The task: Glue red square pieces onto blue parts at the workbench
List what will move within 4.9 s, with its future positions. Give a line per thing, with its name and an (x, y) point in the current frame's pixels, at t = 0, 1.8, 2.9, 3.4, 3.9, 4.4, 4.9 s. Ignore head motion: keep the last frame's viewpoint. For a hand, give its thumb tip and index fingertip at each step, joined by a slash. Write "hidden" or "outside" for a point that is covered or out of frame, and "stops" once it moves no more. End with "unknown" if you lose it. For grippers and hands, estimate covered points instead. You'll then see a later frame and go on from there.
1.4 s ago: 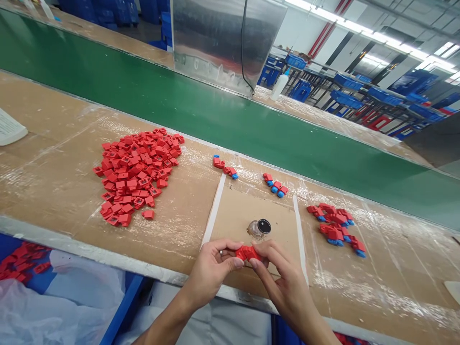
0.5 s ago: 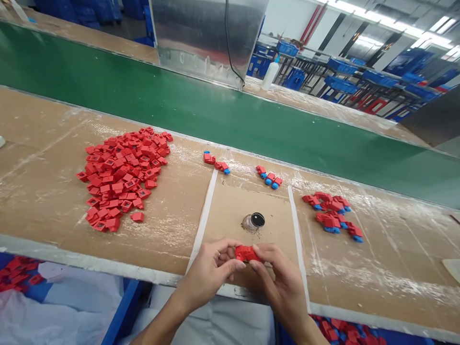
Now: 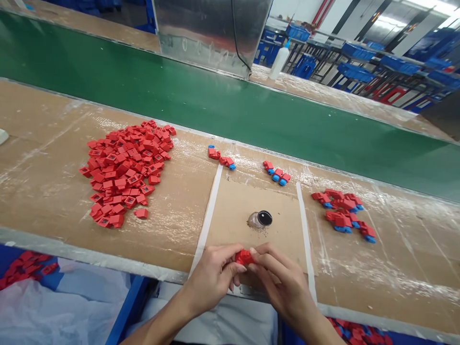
red square piece: (142, 213) hidden (234, 237) stops
red part with blue tip: (285, 179) (290, 168) (313, 220) (291, 217) (278, 217) stops
right hand: (255, 263)/(247, 265) (278, 174)/(280, 168) (304, 221)/(295, 210) (288, 220)/(284, 211) (280, 221)/(274, 213) (277, 222)/(271, 216) (280, 221)/(273, 213)

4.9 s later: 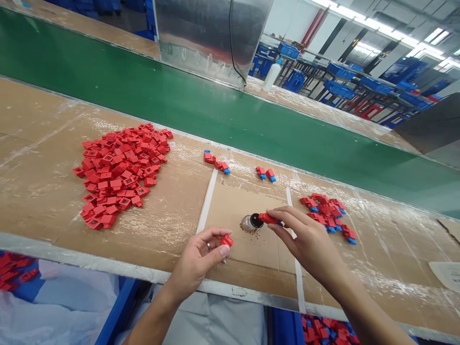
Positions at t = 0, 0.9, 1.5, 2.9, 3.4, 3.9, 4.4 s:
red square piece: (227, 241) (226, 241) (227, 240) (230, 247) (230, 257) (234, 250) (231, 258)
red part with blue tip: (268, 218) (276, 214) (268, 217) (241, 243) (237, 255) (244, 250) (239, 258)
left hand: (229, 247)/(230, 235) (228, 247)/(230, 234) (229, 246)/(231, 231) (236, 256)/(237, 241) (236, 263)/(242, 249) (239, 257)/(240, 249) (236, 264)/(234, 273)
right hand: (272, 224)/(265, 216) (276, 220)/(272, 212) (276, 222)/(271, 213) (245, 248)/(242, 241) (245, 261)/(238, 261) (249, 256)/(243, 247) (247, 265)/(238, 262)

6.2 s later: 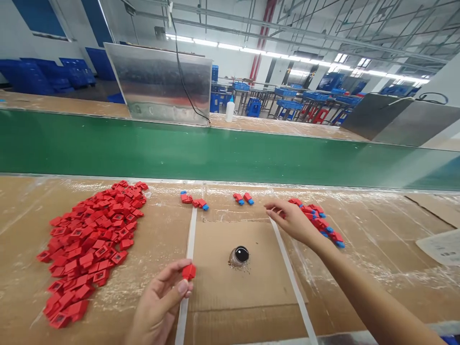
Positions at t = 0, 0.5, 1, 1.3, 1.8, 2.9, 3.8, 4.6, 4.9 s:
red square piece: (189, 272) (198, 285) (189, 289) (199, 292) (219, 299) (221, 307) (221, 308) stops
red part with blue tip: (238, 198) (239, 200) (248, 211) (268, 224) (270, 245) (255, 258) (253, 259) stops
left hand: (189, 278)/(187, 262) (203, 290)/(204, 274) (190, 289)/(195, 287) (178, 299)/(185, 308) (224, 306)/(223, 287) (225, 321)/(225, 294) (225, 323)/(225, 298) (225, 323)/(228, 297) (227, 324)/(229, 297)
right hand: (269, 210)/(266, 209) (239, 201)/(236, 199) (248, 214)/(249, 214) (266, 228)/(264, 225) (271, 249)/(263, 242) (259, 261)/(252, 253) (257, 262)/(251, 254) (257, 263)/(250, 254) (255, 260)/(247, 252)

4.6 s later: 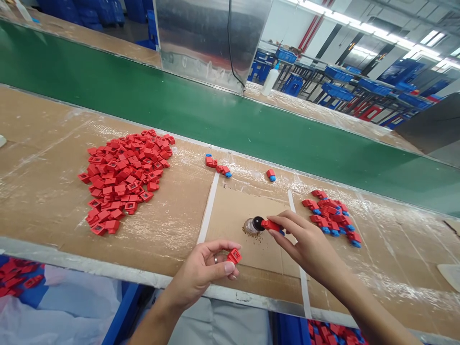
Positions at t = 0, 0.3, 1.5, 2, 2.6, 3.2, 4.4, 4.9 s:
red square piece: (234, 256) (235, 257) (236, 255) (236, 257) (237, 263) (238, 260) (256, 260) hidden
red part with blue tip: (271, 225) (270, 224) (248, 250) (247, 255) (246, 264) (247, 262) (265, 257) (336, 199)
left hand: (238, 266)/(240, 248) (238, 268)/(240, 249) (241, 265)/(241, 247) (242, 267)/(243, 248) (240, 269)/(247, 256) (242, 266)/(246, 268) (231, 272)/(230, 242) unknown
right hand: (273, 229)/(267, 221) (273, 226)/(266, 218) (254, 257)/(246, 245) (251, 263)/(243, 252) (250, 266)/(241, 261) (253, 267)/(245, 266) (277, 259)/(268, 254) (336, 196)/(331, 194)

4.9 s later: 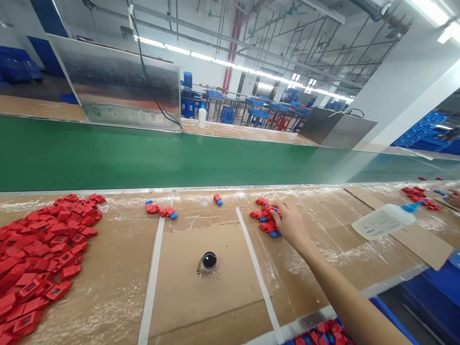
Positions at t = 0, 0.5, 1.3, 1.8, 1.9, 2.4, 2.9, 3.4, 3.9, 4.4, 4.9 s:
red square piece: hidden hidden outside outside (140, 337) (194, 323) (190, 326) stops
red part with blue tip: (218, 199) (216, 204) (245, 244) (245, 244) (241, 246) (225, 265) (223, 266) (220, 268) (221, 267) (220, 269) (219, 261)
right hand: (273, 208)/(270, 206) (215, 205)/(214, 204) (246, 247)/(242, 239) (247, 247)/(244, 236) (244, 251)/(241, 240) (228, 269)/(221, 260) (226, 272)/(220, 263) (223, 274)/(218, 264) (223, 273)/(219, 266) (223, 274)/(218, 267) (223, 266)/(216, 257)

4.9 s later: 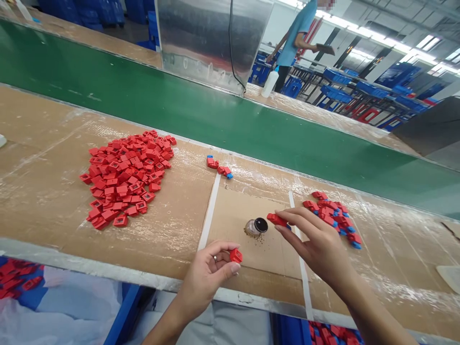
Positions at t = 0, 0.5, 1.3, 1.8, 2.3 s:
red part with blue tip: (277, 220) (280, 216) (252, 251) (247, 255) (246, 263)
left hand: (241, 263)/(240, 248) (240, 265)/(240, 248) (242, 265)/(244, 247) (241, 265)/(245, 249) (242, 270)/(248, 259)
right hand: (280, 226)/(275, 216) (280, 223)/(274, 213) (256, 258)/(251, 245) (251, 262)/(245, 255) (250, 269)/(242, 268)

